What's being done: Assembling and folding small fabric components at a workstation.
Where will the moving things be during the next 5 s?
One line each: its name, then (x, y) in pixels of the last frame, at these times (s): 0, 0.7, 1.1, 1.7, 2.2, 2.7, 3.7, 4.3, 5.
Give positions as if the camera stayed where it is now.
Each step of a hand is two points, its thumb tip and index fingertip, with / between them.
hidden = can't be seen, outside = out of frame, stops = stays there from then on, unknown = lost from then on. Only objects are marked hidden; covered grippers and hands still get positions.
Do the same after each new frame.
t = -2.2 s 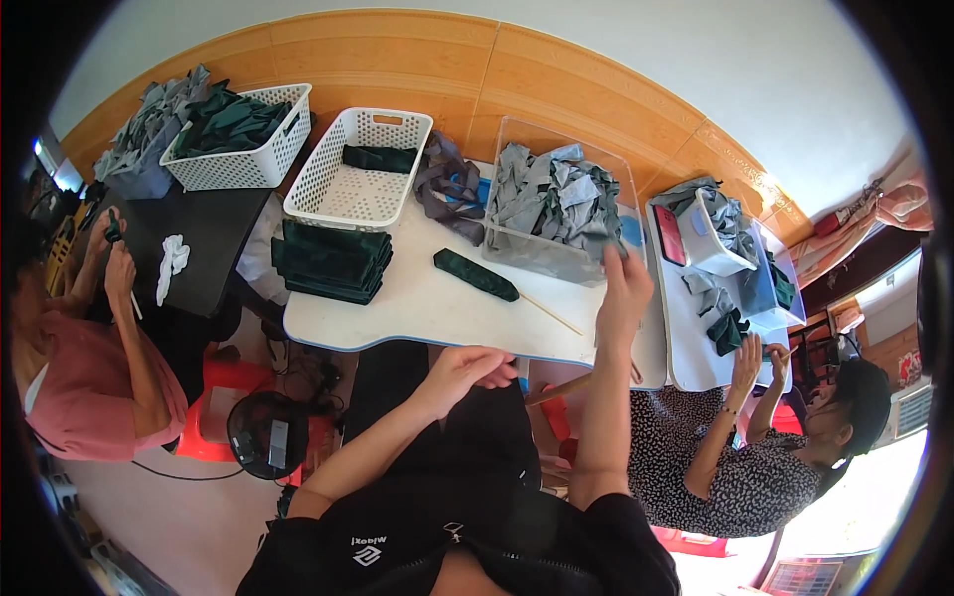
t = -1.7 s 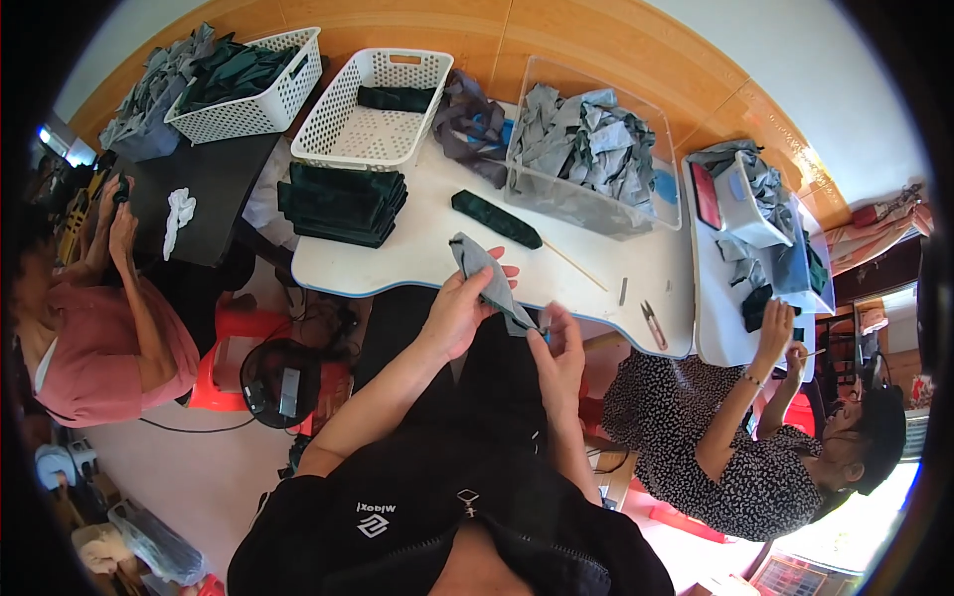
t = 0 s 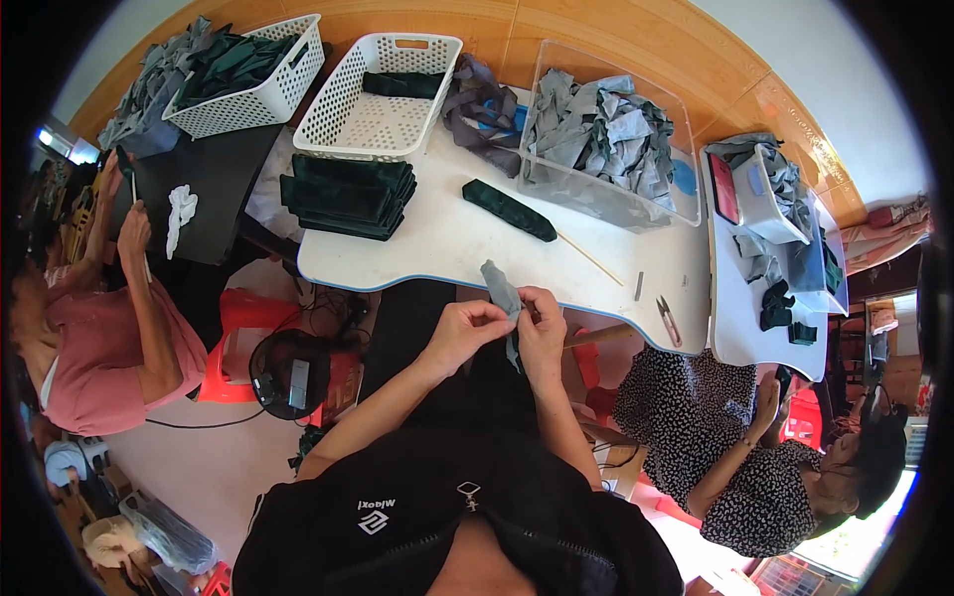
grey and green fabric sleeve: (507, 305) (501, 316) (502, 317) (504, 303) (444, 368) (478, 340) (491, 310) (484, 308) (500, 307)
left hand: (502, 338)/(503, 338) (500, 326)/(501, 319) (501, 325)/(505, 325) (488, 312)/(485, 316) (485, 342)/(480, 339) (468, 352)/(478, 332) (482, 328)/(486, 317) (487, 339)/(487, 335) (479, 310)/(489, 300)
right hand: (517, 323)/(516, 310) (502, 327)/(496, 310) (495, 330)/(490, 312) (493, 326)/(498, 311) (442, 384)/(460, 397) (529, 339)/(491, 369) (538, 306)/(524, 286) (503, 326)/(504, 313) (494, 326)/(499, 318)

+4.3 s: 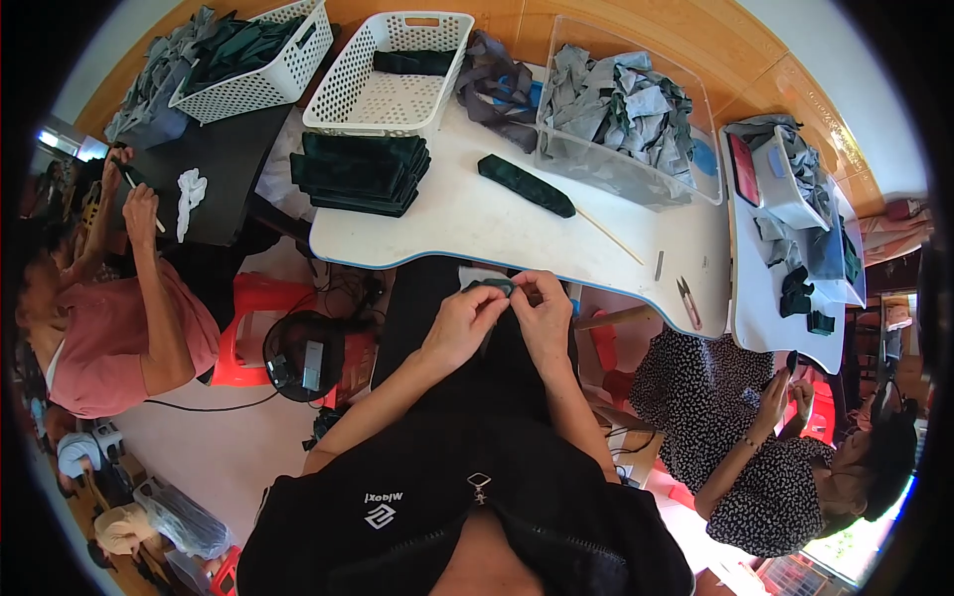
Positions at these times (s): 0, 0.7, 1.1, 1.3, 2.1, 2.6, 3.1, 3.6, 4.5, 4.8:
grey and green fabric sleeve: (493, 286) (514, 285) (502, 285) (504, 297) (514, 275) (483, 293) (501, 299) (527, 271) (534, 222) (534, 222)
grey and green fabric sleeve: hidden hidden hidden hidden hidden hidden hidden hidden (714, 73) (649, 228)
left hand: (497, 319)/(496, 315) (488, 288)/(498, 278) (492, 301)/(496, 292) (499, 317)/(497, 305) (496, 307)/(495, 305) (468, 284)/(458, 299) (463, 329)/(467, 307) (498, 275)/(500, 264) (526, 314)/(534, 296) (530, 281)/(546, 266)
right hand: (513, 305)/(515, 292) (504, 305)/(509, 297) (499, 307)/(493, 287) (492, 317)/(483, 294) (500, 303)/(499, 287) (461, 326)/(457, 327) (515, 314)/(478, 334) (542, 321)/(538, 306) (712, 136)/(707, 124) (652, 216)/(633, 207)

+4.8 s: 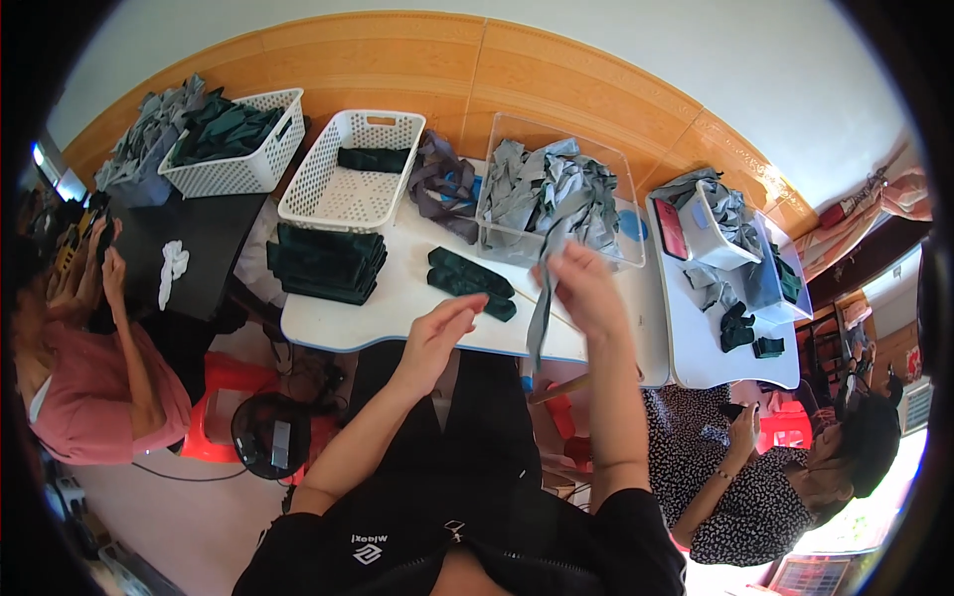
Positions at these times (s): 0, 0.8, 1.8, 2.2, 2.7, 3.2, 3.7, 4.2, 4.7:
grey and green fabric sleeve: (547, 283) (446, 336) (459, 336) (455, 344) (455, 357) (458, 361) (428, 366) (419, 389) (436, 374)
left hand: (466, 331)/(478, 320) (433, 335)/(437, 330) (460, 373)/(461, 372) (459, 365)/(461, 356) (446, 358)/(454, 359) (453, 369)/(457, 366) (424, 348)/(419, 350) (431, 378)/(434, 370) (418, 374)/(421, 364)
right hand: (547, 275)/(535, 270) (458, 361)/(457, 361) (470, 362)/(468, 353) (462, 369)/(460, 358) (460, 367)/(455, 363) (458, 371)/(457, 359) (425, 391)/(429, 381) (442, 395)/(436, 424) (514, 399)/(462, 386)

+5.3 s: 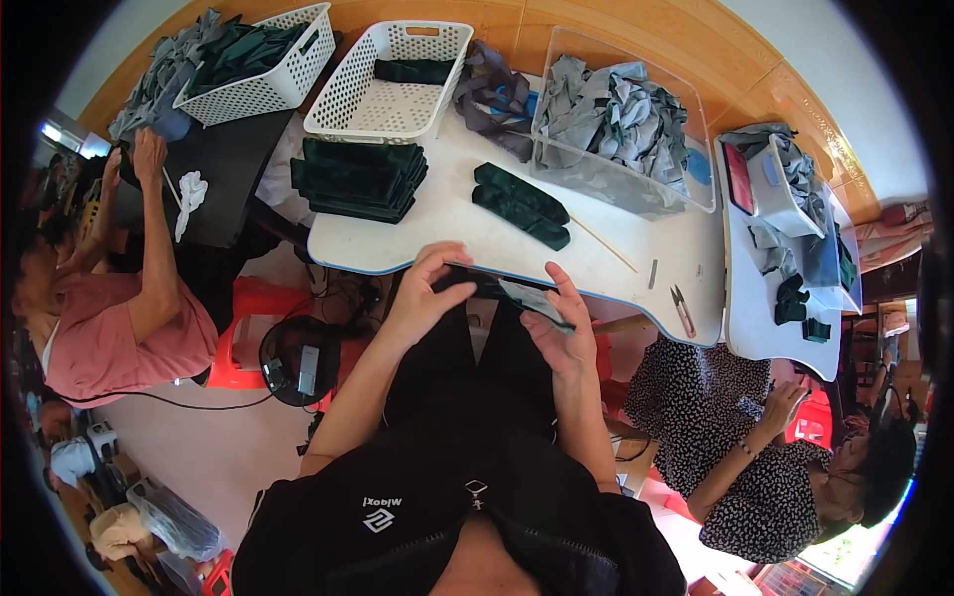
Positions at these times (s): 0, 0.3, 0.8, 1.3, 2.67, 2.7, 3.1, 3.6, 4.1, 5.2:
grey and green fabric sleeve: (504, 289) (520, 274) (504, 271) (481, 266) (476, 283) (475, 287) (484, 290) (487, 297) (477, 295) (459, 314)
left hand: (467, 299)/(468, 280) (491, 310)/(495, 294) (486, 300)/(487, 298) (483, 283)/(488, 284) (482, 304)/(482, 298) (483, 308)/(483, 300) (480, 300)/(483, 297) (485, 305)/(492, 305) (472, 311)/(480, 306) (463, 306)/(472, 305)
right hand: (545, 308)/(544, 276) (547, 287)/(534, 267) (497, 302)/(501, 296) (495, 304)/(493, 296) (490, 309)/(485, 289) (490, 310)/(483, 290) (488, 315)/(482, 300) (486, 308)/(482, 291) (483, 309)/(478, 294) (484, 326)/(486, 354)

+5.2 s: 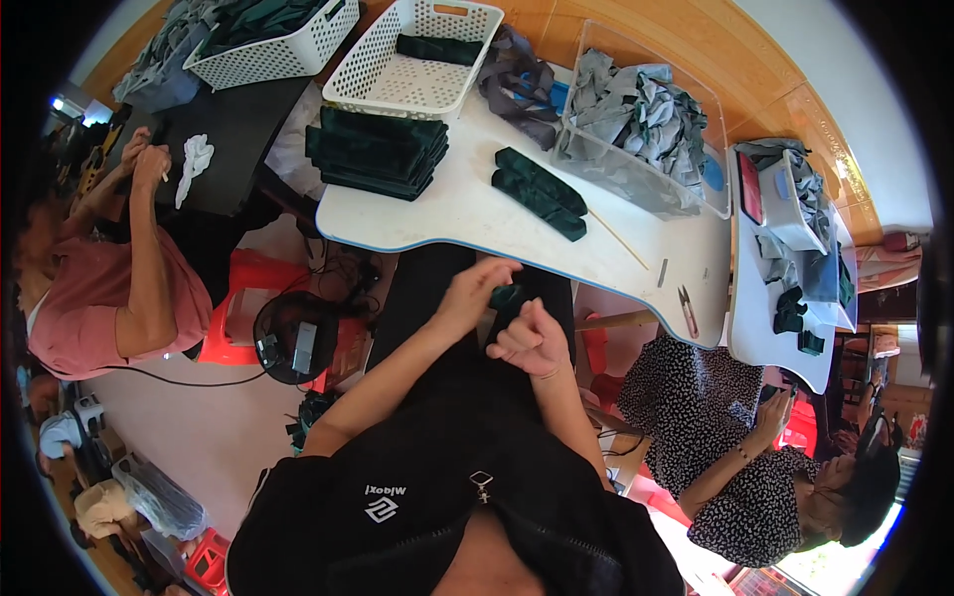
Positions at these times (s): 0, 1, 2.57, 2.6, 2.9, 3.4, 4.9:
grey and green fabric sleeve: (505, 299) (629, 190) (553, 184) stops
grey and green fabric sleeve: hidden hidden (548, 256) (549, 256) (576, 243) (567, 250) (550, 275)
left hand: (509, 292)/(516, 291) (572, 189)/(571, 171) (538, 252)/(540, 252) (539, 255)/(539, 253) (552, 283)/(544, 270) (547, 282)/(546, 279) (541, 296)/(539, 284)
right hand: (531, 314)/(532, 343) (666, 244)/(669, 228) (557, 283)/(547, 283) (557, 283)/(548, 283) (560, 268)/(563, 274) (558, 275)/(561, 275) (542, 292)/(547, 279)

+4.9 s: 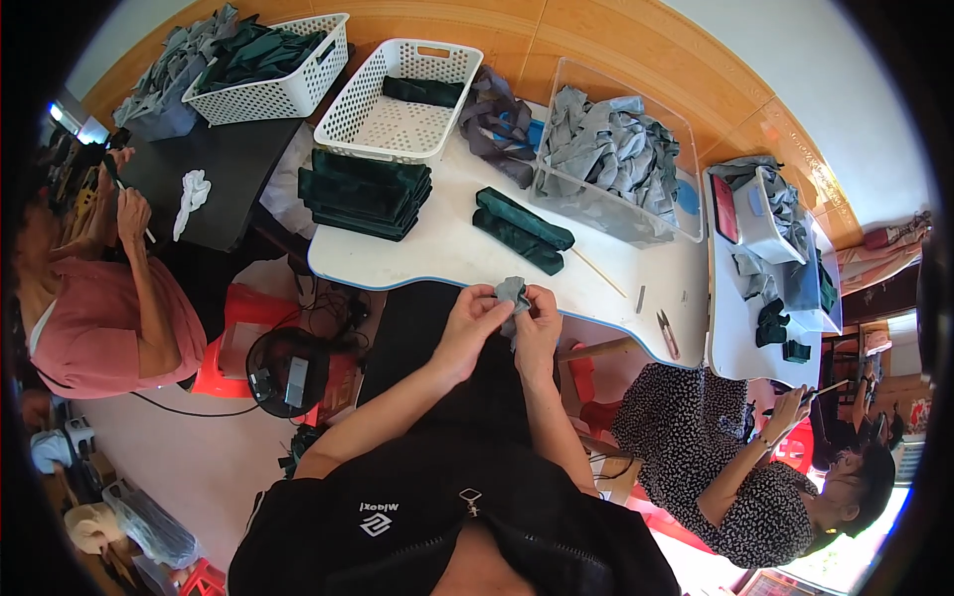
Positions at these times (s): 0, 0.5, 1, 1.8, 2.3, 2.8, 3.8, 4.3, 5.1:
grey and green fabric sleeve: (511, 302) (463, 318) (462, 326) (481, 332) (480, 338) (465, 355) (486, 341) (489, 315) (492, 304)
left hand: (503, 321)/(502, 311) (472, 297)/(464, 304) (460, 313)/(463, 324) (482, 337)/(486, 337) (483, 345)/(488, 331) (478, 362)/(489, 347) (482, 343)/(484, 331) (453, 317)/(453, 312) (480, 320)/(484, 314)
right hand: (506, 318)/(510, 306) (459, 345)/(453, 341) (465, 351)/(462, 351) (488, 342)/(484, 352) (505, 335)/(498, 352) (474, 354)/(470, 375) (522, 332)/(493, 348) (517, 342)/(514, 326) (513, 309)/(509, 304)

